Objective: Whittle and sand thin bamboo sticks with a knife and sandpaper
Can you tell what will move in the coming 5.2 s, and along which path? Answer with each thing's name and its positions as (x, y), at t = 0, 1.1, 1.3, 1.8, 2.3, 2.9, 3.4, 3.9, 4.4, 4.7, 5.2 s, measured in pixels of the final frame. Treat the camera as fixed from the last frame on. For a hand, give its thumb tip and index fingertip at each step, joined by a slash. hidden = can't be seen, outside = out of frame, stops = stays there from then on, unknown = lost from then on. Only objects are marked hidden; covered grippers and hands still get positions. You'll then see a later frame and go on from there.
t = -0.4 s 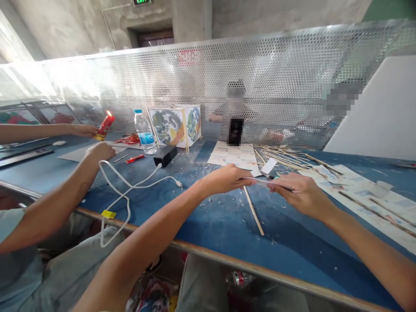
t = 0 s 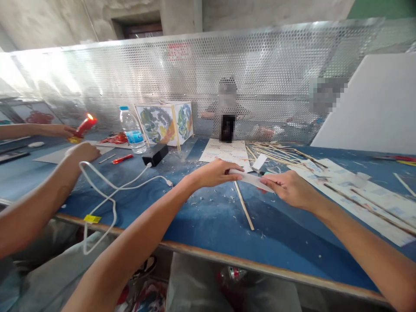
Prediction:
white-backed sandpaper strip: (252, 180) (221, 153) (217, 150) (216, 147) (223, 150) (221, 153) (225, 155) (224, 157) (225, 153) (221, 153) (221, 152)
green-handled knife: hidden (277, 165) (267, 166) (264, 171) (263, 170) (259, 170) (259, 171) (259, 170) (259, 172) (255, 170) (254, 166)
left hand: (243, 177)/(242, 181) (216, 144)/(219, 146) (213, 143)/(215, 144) (213, 143)/(214, 145) (223, 148)/(223, 147) (237, 157)/(237, 155) (247, 163)/(245, 163) (243, 165)/(244, 169) (241, 168)/(239, 171) (238, 160)/(238, 162) (233, 157)/(234, 159)
right hand: (261, 181)/(264, 194) (273, 171)/(276, 168) (268, 175)/(268, 166) (265, 179)/(265, 171) (262, 179)/(263, 169) (258, 178)/(259, 168) (260, 178)/(259, 165) (257, 178)/(258, 165) (258, 179)/(257, 164) (257, 179)/(257, 164) (269, 173)/(261, 163)

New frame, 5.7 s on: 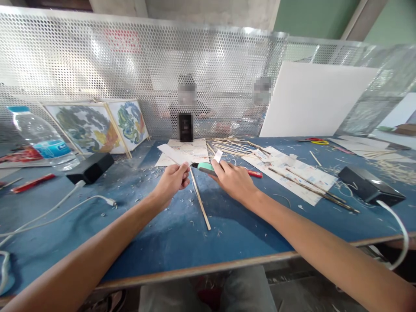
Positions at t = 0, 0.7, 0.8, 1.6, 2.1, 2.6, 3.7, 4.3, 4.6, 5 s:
white-backed sandpaper strip: (174, 154) (176, 150) (178, 149) (172, 154) (176, 154) (179, 153) (191, 161) (184, 157) (180, 155) (184, 153)
green-handled knife: (205, 167) (207, 164) (206, 166) (203, 170) (208, 167) (207, 169) (236, 144) (223, 157) (217, 162) (213, 166)
left hand: (191, 162)/(194, 165) (188, 159)/(191, 163) (185, 156)/(190, 159) (181, 155)/(183, 156) (189, 162)/(189, 162) (190, 164)/(189, 165) (198, 175)/(199, 175) (183, 157)/(193, 158) (191, 160)/(189, 162) (188, 166)/(181, 159)
right hand: (212, 175)/(213, 160) (215, 172)/(215, 157) (214, 173)/(214, 158) (214, 176)/(211, 162) (210, 175)/(215, 159) (209, 175)/(215, 163) (234, 149)/(237, 150) (221, 161)/(224, 165) (217, 167)/(221, 172) (213, 172)/(219, 166)

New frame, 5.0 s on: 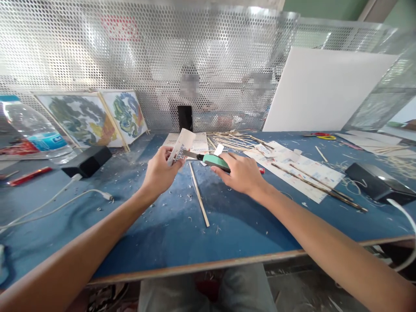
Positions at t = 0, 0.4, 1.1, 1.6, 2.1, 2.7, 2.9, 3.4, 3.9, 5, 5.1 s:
white-backed sandpaper strip: (181, 146) (185, 150) (189, 150) (188, 155) (187, 158) (190, 159) (190, 161) (187, 158) (184, 148) (201, 149) (200, 151)
green-handled knife: (212, 160) (210, 163) (209, 165) (211, 162) (205, 166) (206, 164) (207, 163) (210, 158) (228, 144) (229, 148) (230, 148)
left hand: (186, 161)/(179, 153) (189, 165)/(183, 159) (190, 168)/(179, 152) (184, 154)/(188, 159) (187, 157)/(194, 158) (192, 158)/(199, 162) (193, 158)/(196, 165) (190, 156)/(195, 160) (183, 153)/(185, 145) (199, 158)/(181, 143) (202, 160)/(191, 149)
right hand: (212, 167)/(219, 161) (210, 170)/(218, 163) (210, 172)/(218, 163) (210, 169)/(218, 160) (206, 172)/(213, 166) (206, 171)/(213, 165) (206, 168)/(213, 162) (210, 166)/(214, 155) (221, 152)/(224, 157) stops

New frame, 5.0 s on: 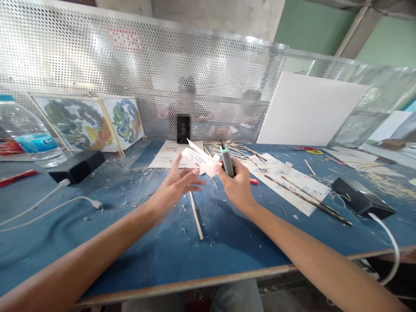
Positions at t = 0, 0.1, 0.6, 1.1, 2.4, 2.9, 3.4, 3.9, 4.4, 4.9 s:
white-backed sandpaper strip: (200, 159) (198, 162) (165, 159) (157, 154) (159, 163) (166, 155) (173, 155) (175, 157) (176, 160) (183, 161)
green-handled knife: (226, 159) (227, 160) (209, 175) (205, 175) (199, 177) (204, 172) (206, 175) (207, 173) (205, 172) (242, 158)
left hand: (198, 168)/(181, 152) (200, 170)/(189, 158) (175, 159)/(176, 160) (168, 153)/(180, 155) (189, 164)/(184, 166) (191, 165)/(187, 170) (186, 175)/(183, 173) (191, 175)/(187, 174) (189, 179)/(185, 179) (194, 180)/(187, 185)
right hand: (217, 165)/(222, 171) (217, 165)/(222, 172) (205, 181)/(211, 178) (203, 179)/(211, 181) (198, 184)/(209, 177) (203, 180)/(212, 171) (205, 182)/(212, 171) (204, 181)/(212, 172) (203, 179)/(212, 171) (240, 158)/(247, 163)

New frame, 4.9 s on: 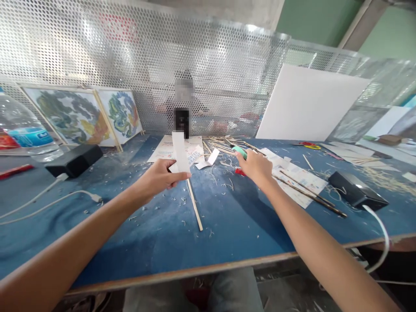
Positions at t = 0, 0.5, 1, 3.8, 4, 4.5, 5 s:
white-backed sandpaper strip: (181, 154) (205, 169) (254, 173) (221, 182) (221, 182) (223, 185) (224, 188)
green-handled knife: (240, 153) (242, 167) stops
thin pale bamboo stick: (193, 200) (193, 200) (193, 200) (193, 200) (186, 203) (196, 175) (189, 182)
left hand: (192, 174)/(185, 179) (203, 190)/(194, 194) (191, 182)/(186, 184) unknown
right hand: (238, 152)/(245, 157) (205, 173)/(206, 176) (252, 146)/(261, 144) (148, 179)/(159, 180) (176, 204)/(191, 204) (195, 187)/(199, 196) (236, 169)/(229, 170)

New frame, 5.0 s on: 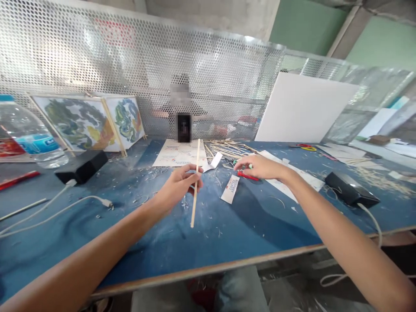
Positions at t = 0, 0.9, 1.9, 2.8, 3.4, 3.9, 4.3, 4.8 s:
white-backed sandpaper strip: (230, 189) (212, 179) (205, 182) (200, 188) (201, 195) (203, 171) (202, 198) (201, 198)
thin pale bamboo stick: (196, 184) (205, 213) (206, 217) (205, 216) (206, 216) (204, 215) (204, 213) (203, 205)
left hand: (203, 173)/(204, 172) (212, 193)/(206, 187) (208, 199)/(205, 183) (206, 203)/(205, 174) (206, 216)/(201, 168) (206, 215)/(199, 171) (205, 214)/(200, 172) (203, 214)/(201, 174)
right hand: (241, 171)/(234, 171) (212, 187)/(211, 177) (212, 186)/(204, 185) (205, 191)/(207, 192) (205, 198)/(207, 197) (204, 180)/(206, 181) (206, 202)/(209, 202) (206, 200)/(209, 201)

